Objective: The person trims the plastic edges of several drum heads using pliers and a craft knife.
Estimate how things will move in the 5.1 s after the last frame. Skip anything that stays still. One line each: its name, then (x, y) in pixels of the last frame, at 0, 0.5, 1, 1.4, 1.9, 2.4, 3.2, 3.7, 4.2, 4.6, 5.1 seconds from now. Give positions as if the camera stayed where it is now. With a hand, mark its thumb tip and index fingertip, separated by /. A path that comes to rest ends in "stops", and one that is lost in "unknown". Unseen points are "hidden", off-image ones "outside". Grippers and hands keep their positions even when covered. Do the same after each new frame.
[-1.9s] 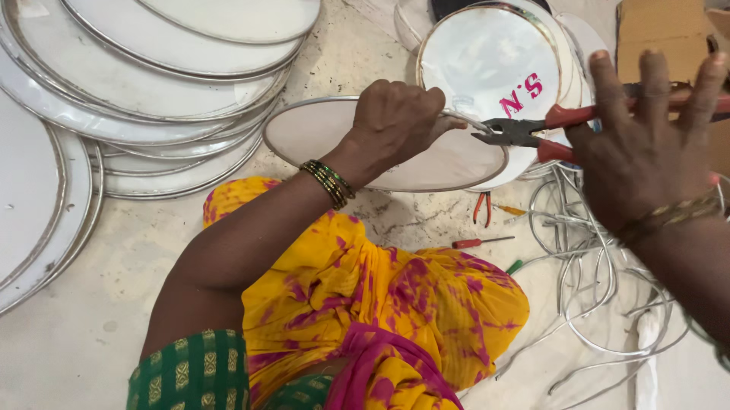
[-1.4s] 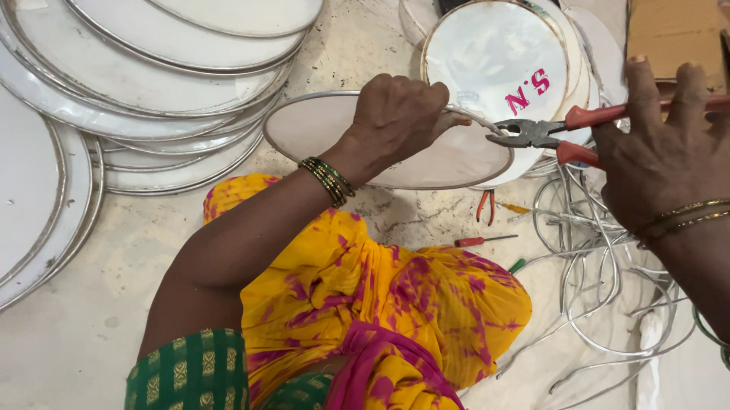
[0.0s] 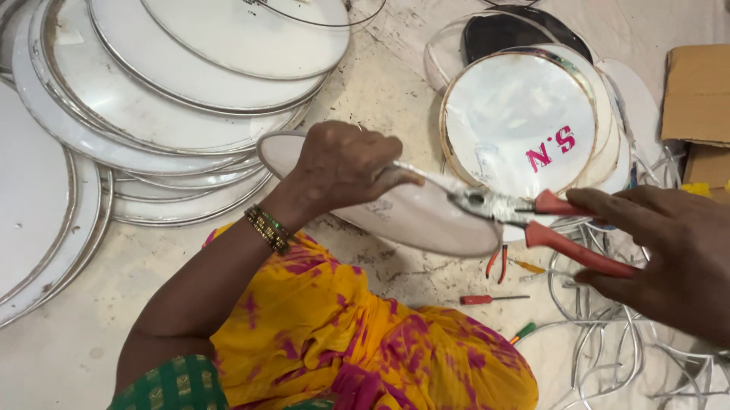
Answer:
translucent drum head with metal rim: (382, 196) (376, 169) (377, 178) (377, 192) (381, 184) (385, 178) (375, 177) (380, 174) (380, 178) (377, 165) (371, 153)
large red-handled pliers: (519, 212) (506, 166) (518, 175) (513, 204) (518, 192) (500, 185) (490, 176) (477, 165) (477, 166) (463, 156) (434, 234)
left hand: (418, 183)/(378, 167) (406, 137)/(365, 132) (413, 156)/(371, 146) (404, 176)/(362, 158) (418, 157)/(376, 145) (412, 144)/(369, 137) (392, 143)/(347, 136) (383, 129)/(338, 127) (381, 126)/(338, 126) (386, 112)/(345, 123) (337, 97)/(330, 108)
right hand: (573, 279)/(571, 193) (570, 226)/(570, 162) (560, 231)/(558, 145) (558, 255)/(561, 166) (551, 248)/(581, 167) (518, 231)/(557, 181) (529, 233)/(560, 155) (496, 210)/(524, 154) (493, 220)/(521, 154) (463, 227)/(518, 173) (451, 260)/(451, 274)

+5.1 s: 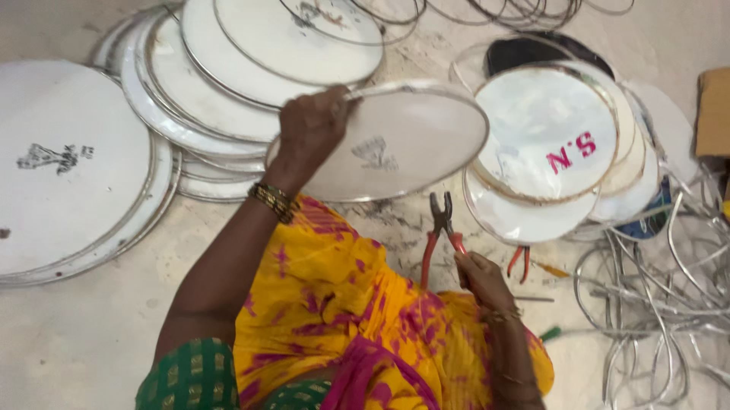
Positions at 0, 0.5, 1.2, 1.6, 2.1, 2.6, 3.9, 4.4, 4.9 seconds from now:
translucent drum head with metal rim: (379, 142) (407, 90) (416, 106) (395, 109) (386, 109) (384, 121) (451, 192) (456, 180) (464, 181)
large red-handled pliers: (443, 228) (480, 230) (460, 216) (398, 233) (385, 226) (405, 251) (405, 241) stops
green and orange screwdriver: (549, 335) (549, 335) (549, 335) (549, 335) (549, 335) (549, 335) (549, 335) (529, 345) (595, 257)
left hand: (350, 92)/(345, 103) (390, 145)/(387, 122) (403, 189)/(401, 153) (387, 196)/(383, 162) (381, 216)/(378, 176) (383, 211)/(371, 179) (404, 182)/(420, 160) (430, 160)/(446, 139) (443, 169)/(460, 148)
right hand: (458, 253)/(459, 268) (470, 257)/(469, 242) (478, 274)/(462, 246) (439, 277)/(424, 288) (426, 269)/(413, 283) (441, 297)/(425, 291) (547, 343)/(551, 338) (508, 353)/(517, 357) (545, 273)/(539, 268)

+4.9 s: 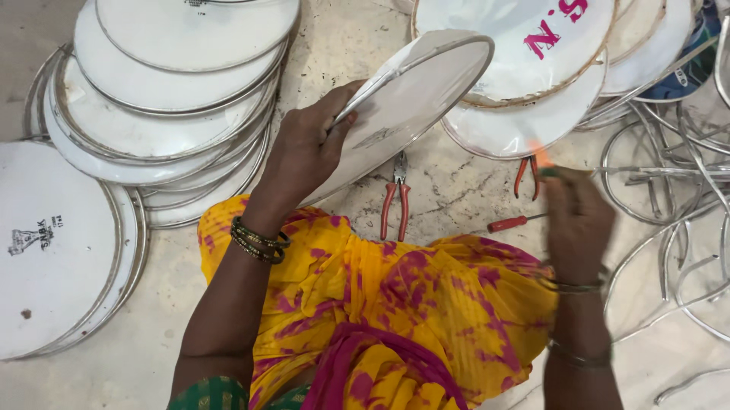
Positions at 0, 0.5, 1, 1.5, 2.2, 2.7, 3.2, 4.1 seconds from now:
translucent drum head with metal rim: (388, 116) (396, 120) (402, 117) (406, 119) (401, 116) (395, 111) (394, 105) (362, 117)
green and orange screwdriver: (545, 166) (430, 152) (413, 145) (426, 135) (420, 103) (396, 134) (370, 139) (609, 228)
left hand: (355, 114)/(364, 77) (352, 134)/(363, 97) (355, 147)/(367, 103) (348, 154)/(369, 106) (335, 166)/(365, 109) (333, 161)/(351, 106) (333, 167)/(346, 111) (311, 125)/(318, 78)
right hand: (552, 178)/(545, 173) (434, 159)/(438, 155) (443, 137)/(415, 167) (434, 146)/(440, 145) (445, 119)/(444, 98) (404, 144)/(412, 153) (360, 145)/(352, 133) (596, 228)/(588, 222)

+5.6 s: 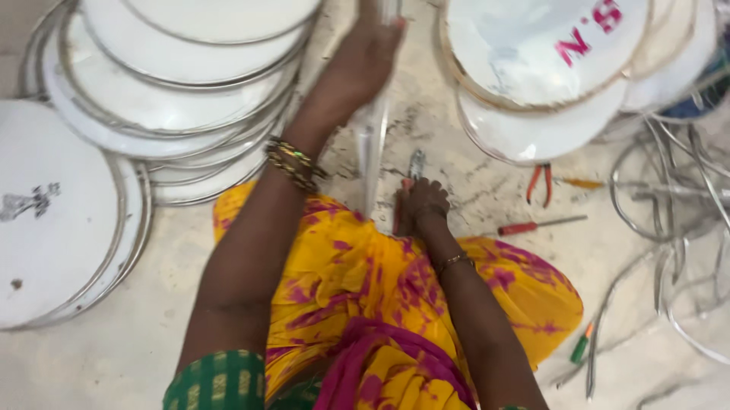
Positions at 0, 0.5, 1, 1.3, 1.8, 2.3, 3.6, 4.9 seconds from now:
translucent drum head with metal rim: (376, 108) (383, 74) (362, 55) (366, 30) (360, 37) (359, 30) (395, 14) (363, 47)
large red-handled pliers: (412, 182) (413, 176) (471, 135) (442, 209) (311, 199) (312, 183) (386, 170) (369, 203)
left hand: (400, 22)/outside (402, 32)/outside (348, 10)/outside (378, 4)/outside (377, 19)/outside (373, 18)/outside outside outside
right hand: (401, 186)/(420, 187) (409, 187)/(411, 183) (465, 141)/(455, 143) (455, 203)/(433, 177) (408, 219)/(400, 225) (413, 203)/(400, 209) (413, 193)/(381, 164) (378, 229)/(354, 187)

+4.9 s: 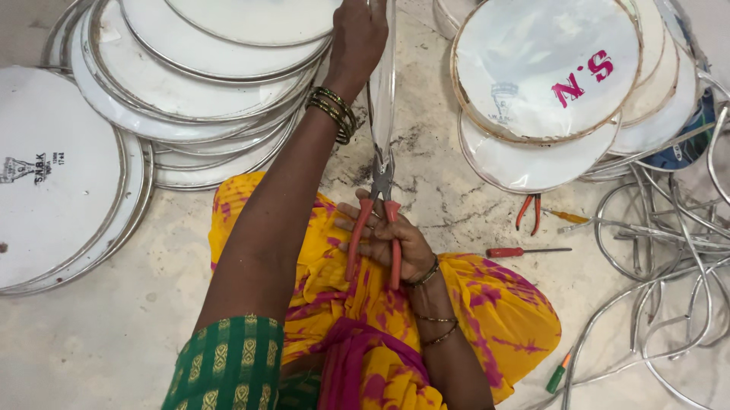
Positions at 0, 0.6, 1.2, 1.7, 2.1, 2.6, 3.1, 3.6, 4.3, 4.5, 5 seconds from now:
translucent drum head with metal rim: (384, 68) (379, 70) (395, 47) (405, 39) (403, 53) (405, 51) (400, 57) (420, 49) (459, 41) (470, 45) (435, 47)
large red-handled pliers: (380, 200) (371, 186) (389, 161) (381, 197) (378, 193) (378, 189) (402, 196) (400, 193) (435, 179) (447, 189) (424, 215)
left hand: outside/(373, 2) outside/(356, 11) (406, 16)/(394, 2) outside (397, 39)/(382, 12) (404, 33)/outside outside (427, 18)/outside (470, 17)/outside outside (455, 19)/outside
right hand: (378, 236)/(359, 195) (372, 221)/(349, 181) (389, 179)/(371, 165) (374, 225)/(356, 200) (372, 213)/(355, 175) (380, 198)/(356, 183) (389, 221)/(375, 201) (389, 215)/(375, 178) (429, 190)/(422, 185) (438, 208)/(427, 197) (416, 236)/(400, 203)

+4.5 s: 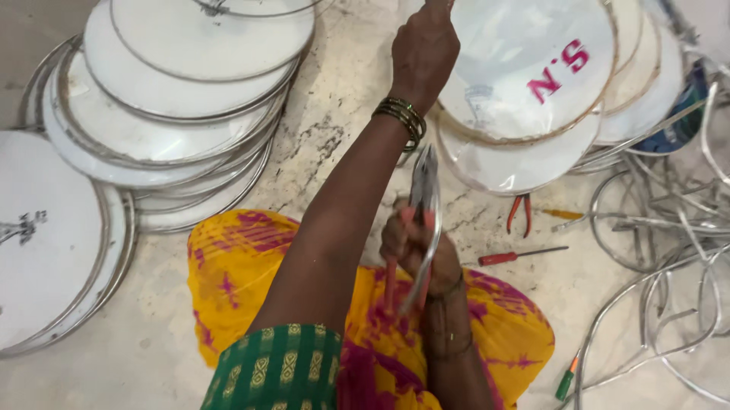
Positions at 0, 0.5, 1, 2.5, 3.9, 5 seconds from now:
translucent drum head with metal rim: (431, 57) (395, 64) (390, 76) (391, 80) (391, 84) hidden
large red-handled pliers: (417, 207) (400, 236) (389, 230) (398, 187) (426, 162) (590, 311)
left hand: (438, 9)/(437, 1) (409, 35)/(393, 7) (399, 50)/(386, 16) (383, 23)/(385, 36) outside/(395, 15) unknown
right hand: (410, 228)/(399, 218) (393, 259)/(375, 226) (379, 260)/(360, 214) (382, 204)/(372, 192) (419, 180)/(412, 168) (582, 320)/(595, 323)

